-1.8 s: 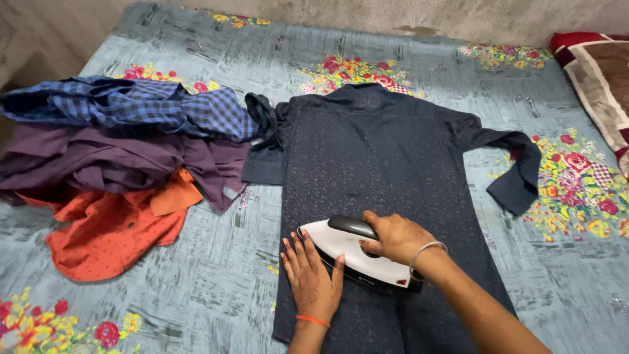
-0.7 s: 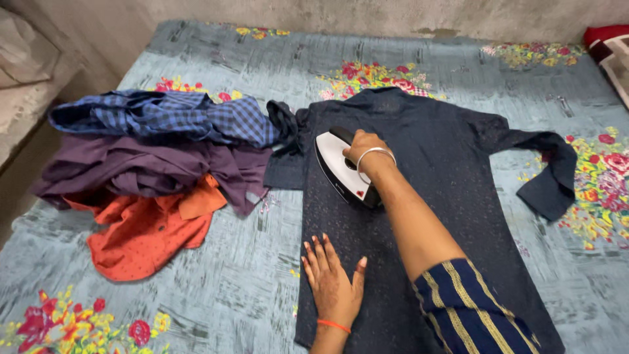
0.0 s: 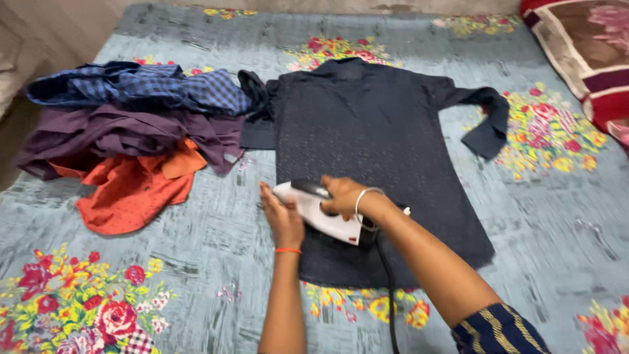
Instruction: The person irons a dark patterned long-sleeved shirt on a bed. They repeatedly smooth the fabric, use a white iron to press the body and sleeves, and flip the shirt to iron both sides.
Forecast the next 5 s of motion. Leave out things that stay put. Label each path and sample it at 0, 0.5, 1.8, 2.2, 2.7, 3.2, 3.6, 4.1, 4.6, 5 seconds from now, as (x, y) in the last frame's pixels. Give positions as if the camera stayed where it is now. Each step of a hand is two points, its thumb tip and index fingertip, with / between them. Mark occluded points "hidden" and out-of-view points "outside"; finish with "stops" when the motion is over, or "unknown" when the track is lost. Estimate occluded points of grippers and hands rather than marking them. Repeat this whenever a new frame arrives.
white and black iron: (324, 211) (399, 268) (358, 104) (398, 128) (408, 104) (412, 118) (404, 119) (396, 88) (425, 129) (448, 212)
left hand: (295, 197)/(261, 181) (319, 208)/(291, 183) (378, 203)/(358, 175) (380, 203)/(361, 174) (382, 209)/(361, 180) (381, 205)/(361, 176) (382, 202)/(364, 173) (387, 209)/(367, 178) (381, 203)/(362, 174) (390, 232)/(374, 196)
right hand: (325, 207)/(326, 189) (400, 263)/(407, 239) (357, 88)/(369, 84) (401, 111)/(414, 107) (412, 89)/(423, 87) (413, 104)/(425, 89) (404, 106)/(413, 99) (399, 72)/(408, 70) (428, 113)/(439, 113) (456, 203)/(457, 180)

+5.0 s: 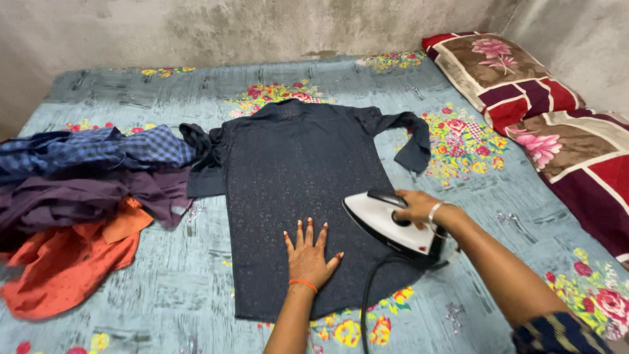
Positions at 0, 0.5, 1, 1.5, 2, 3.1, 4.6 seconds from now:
white and black iron: (393, 226) (391, 279) (313, 287) (370, 249) (319, 185) (299, 234) (147, 308)
left hand: (343, 254)/(323, 223) (313, 240)/(297, 224) (240, 235)/(249, 225) (274, 232)/(257, 219) (307, 246)/(285, 221) (257, 228)/(235, 216) (208, 238)/(194, 230)
right hand: (397, 217)/(395, 195) (399, 279)/(386, 250) (322, 285)/(311, 267) (376, 246)/(376, 228) (322, 176)/(328, 169) (306, 233)/(294, 208) (217, 280)/(219, 268)

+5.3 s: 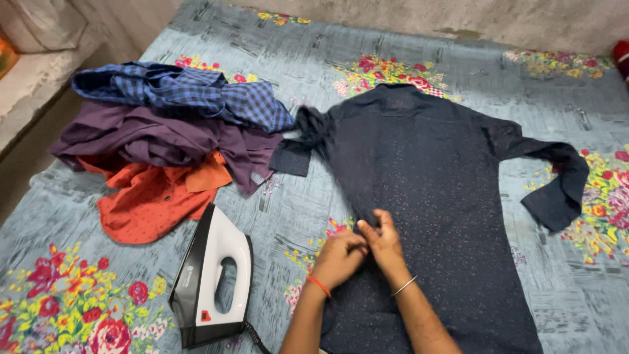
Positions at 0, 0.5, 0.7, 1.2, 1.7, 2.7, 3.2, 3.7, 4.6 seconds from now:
dark navy patterned shirt: (423, 205) (420, 226) (431, 210) (437, 211) (444, 210) (453, 219) (459, 219) (452, 263) (425, 245)
left hand: (358, 248)/(362, 245) (339, 227)/(329, 216) (346, 233)/(353, 225) (360, 235)/(352, 221) (368, 249)/(352, 236) (357, 237)/(360, 225) (340, 233)/(345, 231) (364, 239)/(388, 252) (288, 233)/(294, 211)
right hand: (361, 223)/(373, 211) (366, 283)/(356, 275) (383, 227)/(381, 211) (381, 233)/(380, 228) (409, 232)/(409, 233) (380, 271)/(384, 234) (379, 252)/(374, 240) (360, 248)/(352, 246) (508, 216)/(492, 200)

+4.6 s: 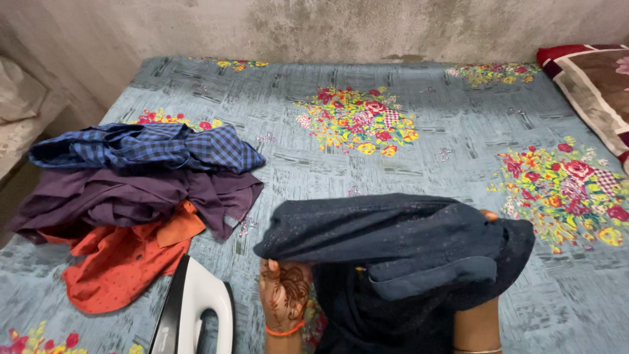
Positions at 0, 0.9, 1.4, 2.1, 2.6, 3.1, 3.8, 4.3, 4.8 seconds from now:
dark navy patterned shirt: (393, 256) (382, 175) (360, 196) (373, 204) (374, 234) (379, 243) (381, 263) (392, 279) (384, 271)
left hand: (272, 265)/(276, 242) (308, 137)/(304, 108) (330, 208)/(298, 194) (348, 236)/(344, 240) (347, 302)/(343, 282) (314, 317)/(309, 298) (308, 353)/(294, 338) outside outside/(387, 340)
right hand: (473, 213)/(458, 201) (482, 121)/(477, 113) (433, 219)/(440, 199) (409, 280)/(414, 274) (472, 279)/(451, 269) (499, 299)/(500, 275) (500, 329)/(507, 320) outside/(496, 343) outside

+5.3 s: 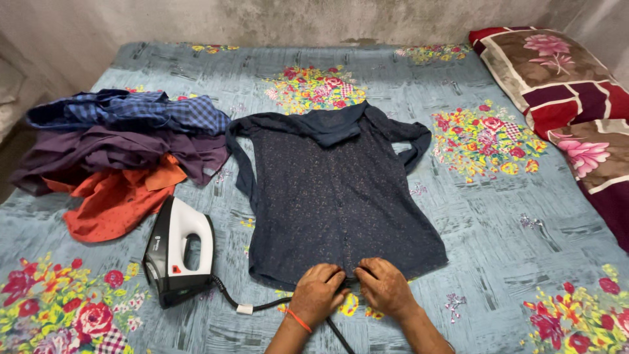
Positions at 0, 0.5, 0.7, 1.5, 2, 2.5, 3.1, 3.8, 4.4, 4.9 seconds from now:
dark navy patterned shirt: (339, 195) (341, 195) (342, 191) (336, 169) (341, 178) (337, 164) (330, 142) (334, 145) (337, 160) (333, 150)
left hand: (346, 293)/(343, 274) (346, 274)/(343, 271) (354, 238)/(353, 229) (348, 169)/(337, 154) (350, 170)/(337, 153) (348, 174)/(335, 155) (345, 170)/(326, 151) (312, 155)/(291, 148) (337, 164)/(311, 151) (340, 166)/(313, 147)
right hand: (362, 283)/(357, 269) (360, 296)/(356, 280) (358, 295)/(357, 280) (388, 217)/(386, 211) (447, 154)/(444, 149) (387, 132)/(395, 108) (337, 121)/(340, 98) (255, 136)/(252, 121) (380, 101)/(387, 90) (347, 97)/(348, 83)

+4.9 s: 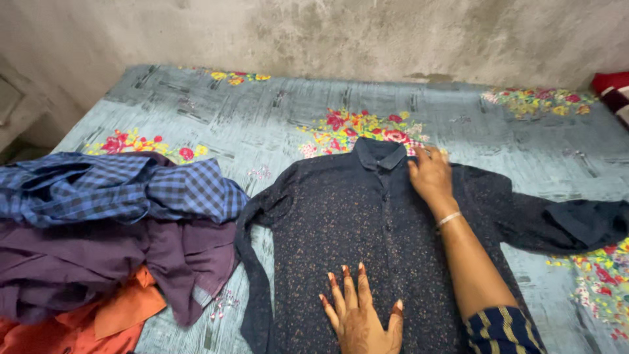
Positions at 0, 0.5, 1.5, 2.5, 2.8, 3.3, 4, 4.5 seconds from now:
dark navy patterned shirt: (383, 251) (385, 247) (389, 250) (384, 325) (393, 350) outside (391, 311) (396, 318)
left hand: (400, 305)/(356, 263) (401, 311)/(358, 268) (403, 313)/(363, 270) outside/(385, 332) outside outside (253, 324)/(246, 313) (210, 312)/(197, 302)
right hand: (406, 165)/(409, 146) (367, 168)/(371, 150) (417, 147)/(418, 140) (470, 329)/(487, 298) outside outside outside outside

